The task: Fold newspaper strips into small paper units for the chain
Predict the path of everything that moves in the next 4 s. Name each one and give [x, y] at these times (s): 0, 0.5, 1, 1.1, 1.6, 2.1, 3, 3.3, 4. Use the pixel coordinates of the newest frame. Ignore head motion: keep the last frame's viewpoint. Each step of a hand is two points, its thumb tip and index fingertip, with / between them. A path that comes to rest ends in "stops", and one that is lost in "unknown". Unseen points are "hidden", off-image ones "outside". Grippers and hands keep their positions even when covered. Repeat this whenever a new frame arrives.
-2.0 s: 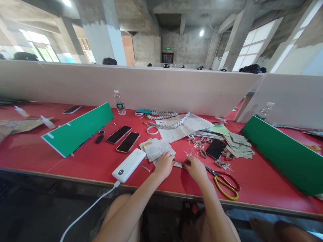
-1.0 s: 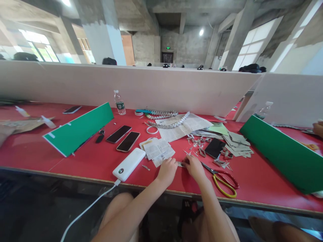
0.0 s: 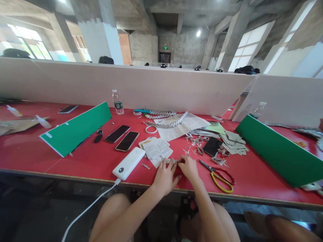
left hand: [180, 175]/[178, 162] [181, 175]/[176, 162] [180, 175]/[178, 164] [178, 175]/[177, 164] [168, 173]/[171, 165] [158, 170]/[162, 163] [171, 158]/[171, 160] stops
right hand: [181, 164]/[179, 164] [190, 165]/[188, 166] [183, 162]/[181, 162] [181, 163]/[180, 164] [181, 164]/[181, 164] [181, 164]/[180, 164] [179, 161]/[180, 162] stops

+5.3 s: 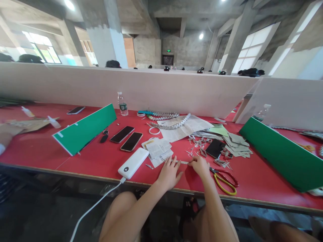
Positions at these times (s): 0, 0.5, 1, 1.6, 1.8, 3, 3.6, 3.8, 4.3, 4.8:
folded newspaper strip: [182, 162] [183, 162] [180, 163] [180, 165] [179, 168] [190, 169] [187, 162] [185, 157] [180, 167] [176, 165]
left hand: [183, 172]/[181, 161] [181, 169]/[180, 161] [177, 165]/[177, 166] [176, 166]/[177, 170] [176, 167]/[177, 171] [194, 170]/[193, 176] [186, 169]/[185, 177] [180, 162]/[178, 169] [186, 161]/[187, 168] [180, 160]/[178, 166]
right hand: [191, 163]/[189, 164] [191, 164]/[190, 163] [182, 165]/[181, 165] [182, 167]/[181, 167] [182, 170]/[180, 169] [190, 153]/[194, 162] [191, 147]/[193, 157] [193, 148]/[193, 156] [185, 155]/[187, 165] [190, 158]/[187, 165]

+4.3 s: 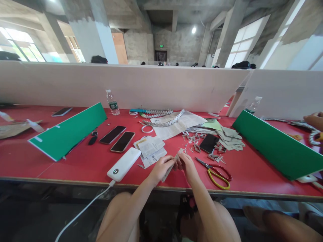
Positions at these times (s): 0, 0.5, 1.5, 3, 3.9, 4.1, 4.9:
folded newspaper strip: [172, 166] [168, 164] [174, 156] [182, 154] [179, 154] [180, 156] [181, 165]
left hand: [178, 159]/[179, 166] [172, 159]/[169, 166] [176, 156]/[175, 163] [171, 150]/[177, 156] [175, 157]/[176, 156] [180, 161]/[179, 166] [184, 177]/[182, 173]
right hand: [177, 153]/[180, 163] [182, 156]/[179, 163] [176, 148]/[178, 160] [189, 147]/[188, 156] [180, 149]/[178, 155] [181, 149]/[179, 153] [184, 147]/[180, 150]

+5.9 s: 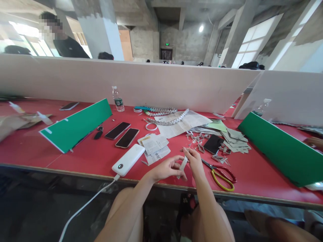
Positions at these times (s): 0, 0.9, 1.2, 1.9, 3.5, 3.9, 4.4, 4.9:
folded newspaper strip: [183, 165] [175, 149] [174, 150] [176, 158] [179, 153] [178, 153] [176, 153] [171, 150]
left hand: [187, 174]/[188, 162] [173, 151]/[174, 151] [171, 149]/[174, 152] [173, 155]/[178, 152] unknown
right hand: [184, 148]/[181, 152] [184, 150]/[182, 153] [181, 153]/[180, 150] [175, 161]/[171, 156] [183, 149]/[181, 149] [185, 149]/[184, 150] [180, 151]/[178, 157] [176, 152]/[175, 154]

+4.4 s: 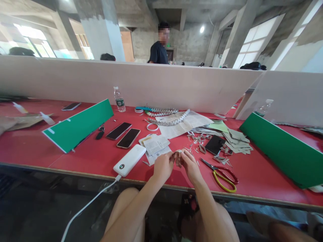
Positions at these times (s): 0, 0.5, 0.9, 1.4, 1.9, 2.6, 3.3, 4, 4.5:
folded newspaper strip: [178, 153] [173, 150] [173, 152] [173, 151] [174, 149] [171, 152] [170, 153] [174, 152] [174, 156]
left hand: [174, 156]/[176, 159] [171, 148]/[175, 148] [178, 156]/[178, 151] [177, 154]/[177, 152] [175, 151]/[172, 151] [163, 146]/[166, 148] [165, 147]/[166, 151] [169, 150]/[171, 146] [176, 158]/[177, 155]
right hand: [182, 152]/[179, 158] [178, 153]/[176, 154] [179, 153]/[179, 154] [180, 154]/[178, 153] [182, 154]/[180, 155] [176, 155]/[174, 156] [176, 157]/[174, 158] [182, 155]/[179, 156] [183, 157]/[180, 158]

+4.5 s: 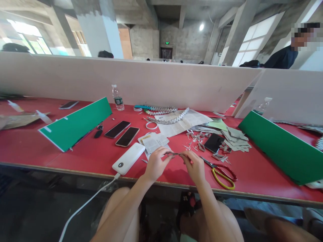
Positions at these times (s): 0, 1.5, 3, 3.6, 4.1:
folded newspaper strip: [174, 154] [174, 155] [170, 154] [168, 158] [172, 168]
left hand: [175, 156]/[177, 153] [170, 155]/[174, 156] [171, 151]/[170, 146] [171, 158]/[174, 157] [177, 165]/[177, 166]
right hand: [183, 155]/[180, 156] [181, 156]/[180, 158] [170, 161]/[171, 157] [179, 154]/[179, 155] [180, 153]/[182, 154]

